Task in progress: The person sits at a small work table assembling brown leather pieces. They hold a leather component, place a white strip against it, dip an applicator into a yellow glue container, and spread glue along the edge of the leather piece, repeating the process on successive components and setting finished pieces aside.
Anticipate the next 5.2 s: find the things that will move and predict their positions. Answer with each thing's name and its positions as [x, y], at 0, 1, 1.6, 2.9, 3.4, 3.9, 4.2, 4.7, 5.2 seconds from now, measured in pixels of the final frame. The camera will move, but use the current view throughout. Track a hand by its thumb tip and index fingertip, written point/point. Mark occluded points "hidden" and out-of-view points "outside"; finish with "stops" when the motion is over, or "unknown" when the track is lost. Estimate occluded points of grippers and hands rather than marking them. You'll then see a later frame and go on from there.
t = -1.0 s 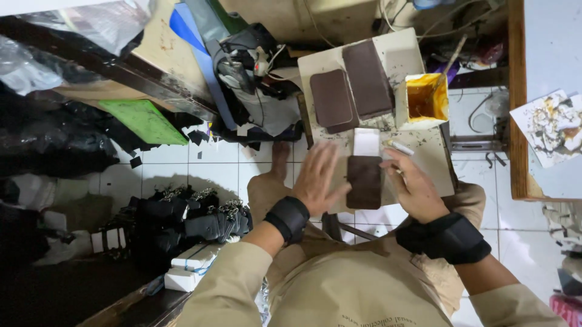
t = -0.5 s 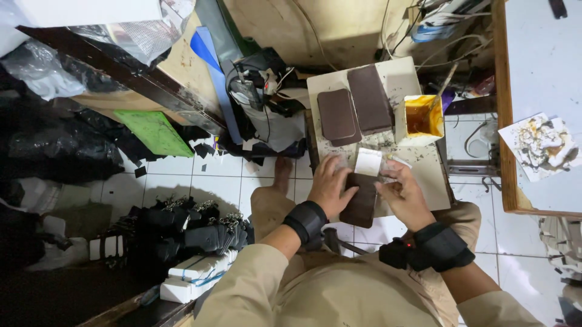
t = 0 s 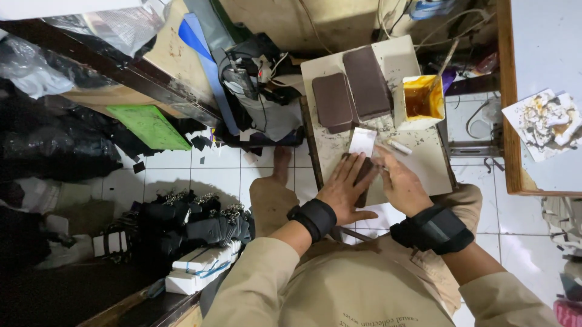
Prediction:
brown leather piece: [358, 180] [354, 180] [355, 180] [372, 187] [361, 162] [342, 165] stops
white card strip: [362, 145] [362, 145] [362, 145] [405, 158] [411, 158] [399, 159] [418, 151] stops
left hand: [379, 218]/[375, 166] [374, 229]/[380, 181] [370, 239]/[386, 194] [373, 187]/[366, 181] [355, 167]/[347, 167] [341, 208]/[343, 188] [348, 207]/[339, 196] [347, 210]/[346, 184] [349, 212]/[346, 187]
right hand: [380, 173]/[372, 152] [382, 173]/[374, 152] [383, 172]/[376, 149] [403, 150]/[405, 154] [426, 154]/[425, 149] [383, 161]/[411, 132] [354, 173]/[375, 134] [356, 166]/[375, 124] [357, 166]/[378, 127]

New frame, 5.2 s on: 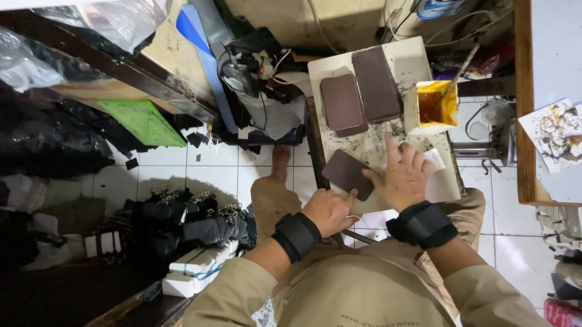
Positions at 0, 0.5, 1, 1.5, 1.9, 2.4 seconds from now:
brown leather piece: [349, 174] [378, 186] outside outside outside outside
left hand: [355, 221]/[352, 195] [367, 195]/[369, 189] [417, 179]/[423, 152] [396, 176]/[402, 153] [388, 176]/[394, 154] [350, 120]/[340, 94]
right hand: [365, 174]/[388, 135] [407, 182]/[414, 152] outside outside outside outside

